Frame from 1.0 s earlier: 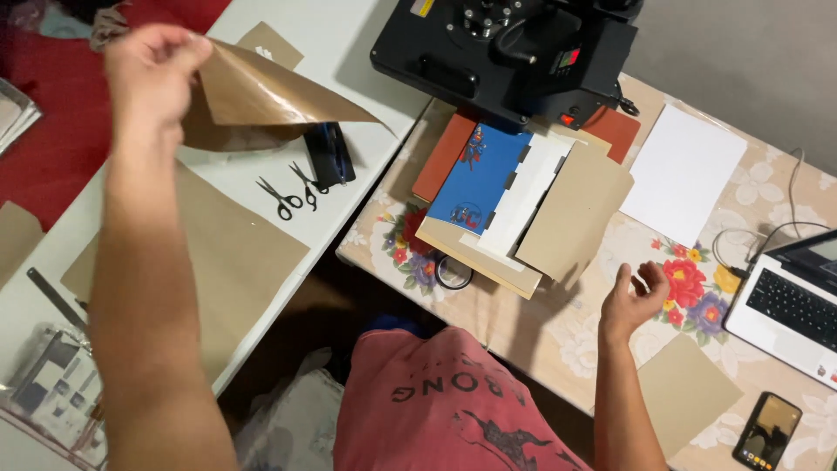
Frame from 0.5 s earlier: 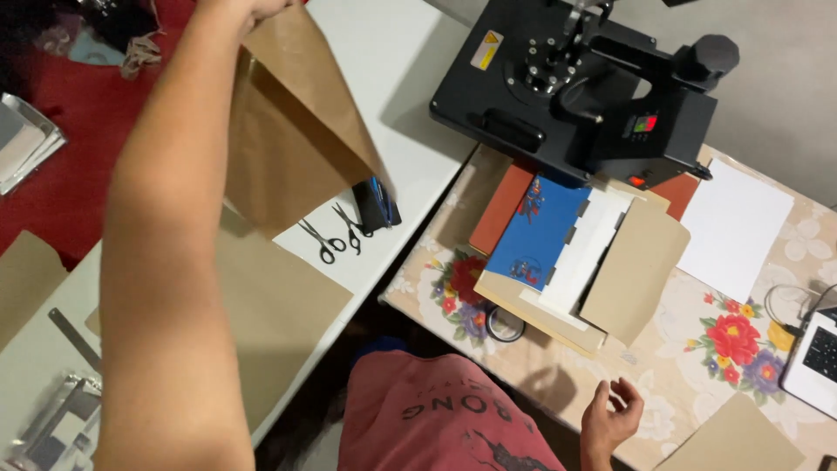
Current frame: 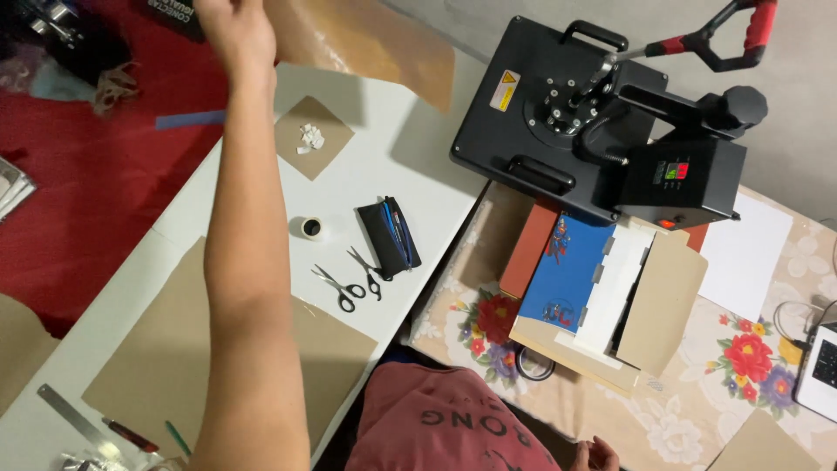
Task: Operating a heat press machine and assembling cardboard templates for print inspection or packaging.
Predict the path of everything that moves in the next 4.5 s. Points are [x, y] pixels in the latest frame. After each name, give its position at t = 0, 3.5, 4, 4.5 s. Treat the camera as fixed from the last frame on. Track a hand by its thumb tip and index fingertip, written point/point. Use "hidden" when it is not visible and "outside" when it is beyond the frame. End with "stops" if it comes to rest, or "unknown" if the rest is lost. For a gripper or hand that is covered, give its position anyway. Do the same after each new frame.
small white paper scraps: [310, 137] [297, 155] [302, 137] [323, 217]

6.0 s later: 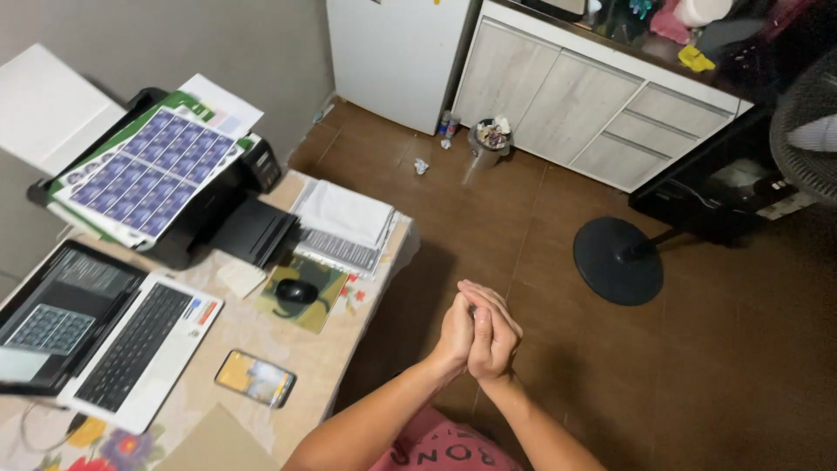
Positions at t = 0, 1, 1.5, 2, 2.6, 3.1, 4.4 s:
tan cardboard sheet: [216, 445] [216, 445] [216, 445] [216, 445] [216, 445] [216, 445] [272, 434]
left hand: [472, 294]/[492, 309] [537, 96]/[538, 109] [483, 118]/[478, 126] [491, 106]/[483, 124] [541, 99]/[557, 104] [530, 309]/[533, 302] outside
right hand: [486, 307]/[463, 290] [555, 90]/[553, 85] [516, 131]/[518, 130] [521, 154]/[521, 155] [532, 178]/[520, 173] [495, 217]/[495, 219] [301, 463]/[336, 418]

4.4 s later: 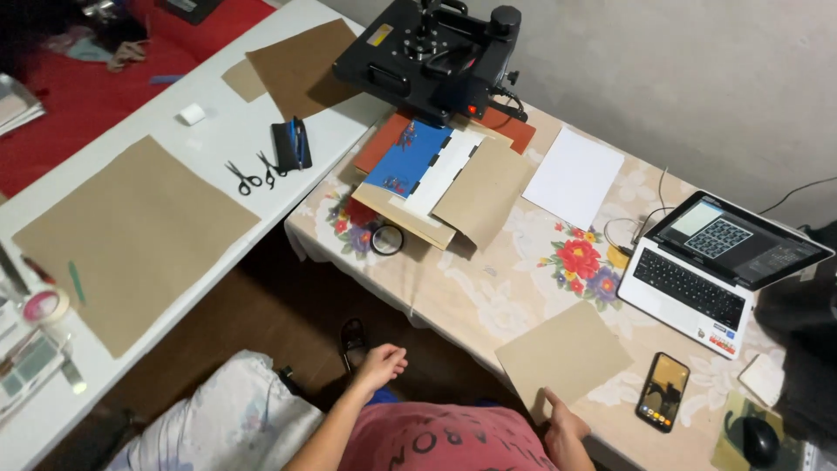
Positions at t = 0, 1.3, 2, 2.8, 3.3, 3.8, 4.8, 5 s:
tan cardboard sheet: [565, 357] [336, 97] [368, 142] [393, 142] [389, 123] stops
left hand: [404, 349]/[407, 355] [323, 116]/[328, 105] [358, 183]/[355, 177] [382, 157]/[382, 148] stops
right hand: [547, 385]/[575, 423] [397, 191]/[404, 190] [372, 224]/[375, 223] [390, 210]/[390, 215] [401, 218]/[413, 209] [400, 210]/[414, 203] [396, 201]/[411, 193] [397, 199]/[413, 192]

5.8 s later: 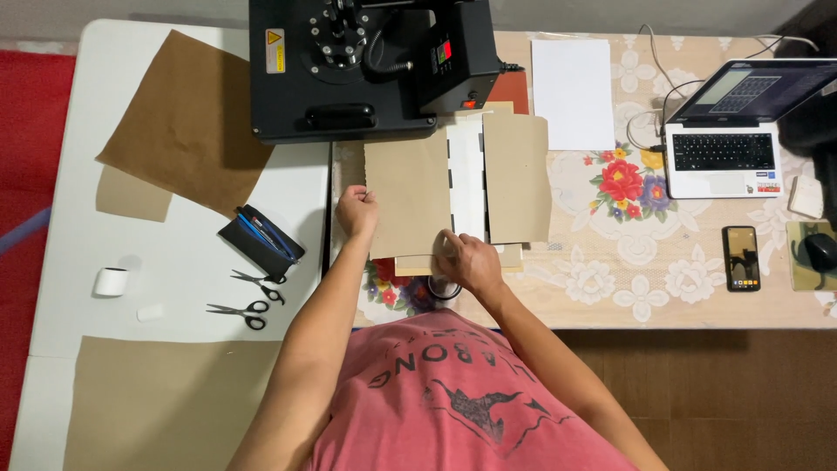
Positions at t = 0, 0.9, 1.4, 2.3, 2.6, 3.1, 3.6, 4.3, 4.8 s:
left hand: [372, 195]/[366, 192] [440, 210]/[440, 187] [440, 213]/[438, 186] [443, 214]/[440, 188] stops
right hand: [439, 260]/[444, 234] [503, 231]/[508, 208] [501, 254]/[494, 225] [497, 244]/[493, 226] [516, 191]/[538, 171] [520, 194]/[558, 171] stops

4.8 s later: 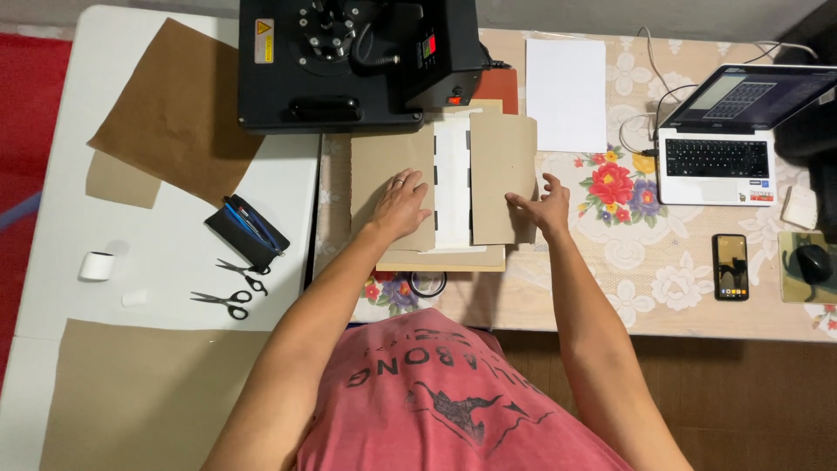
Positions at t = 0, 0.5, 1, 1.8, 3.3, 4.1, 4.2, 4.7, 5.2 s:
tan cardboard sheet: [392, 188] [392, 187] [393, 187] [393, 187] [387, 219] stops
black heat press swing head: [328, 46] [328, 46] [328, 46] [328, 46] [337, 55] [336, 108] stops
left hand: [430, 213]/[426, 186] [431, 214]/[426, 188] [431, 215]/[425, 190] [402, 201]/[392, 179] [336, 125]/[328, 114] [391, 167]/[376, 159] [400, 169]/[386, 159] [391, 192]/[377, 156] [391, 189]/[380, 154]
right hand: [506, 196]/[547, 176] [499, 196]/[548, 172] [498, 198]/[544, 172] [501, 192]/[551, 167] [499, 307]/[497, 316] [471, 168]/[469, 139] [464, 130]/[460, 93] [442, 112]/[454, 67] [440, 110]/[454, 67]

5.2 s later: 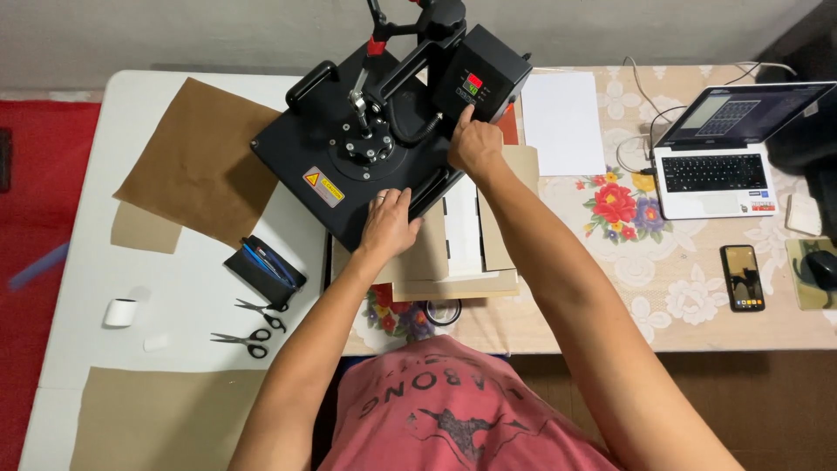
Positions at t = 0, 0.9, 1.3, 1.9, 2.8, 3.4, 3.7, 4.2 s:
left hand: [420, 222]/[407, 191] [431, 348]/[433, 347] [414, 363]/[414, 362] [389, 388]/[386, 392] [417, 387]/[421, 394] [394, 364]/[391, 370] [370, 365]/[367, 374] [386, 368]/[371, 381]
right hand: [462, 146]/[473, 108] [530, 370]/[544, 379] [526, 377]/[535, 387] [532, 410]/[525, 411] [561, 386]/[570, 389] [524, 361]/[530, 372] [498, 368]/[493, 374] [486, 365]/[498, 377]

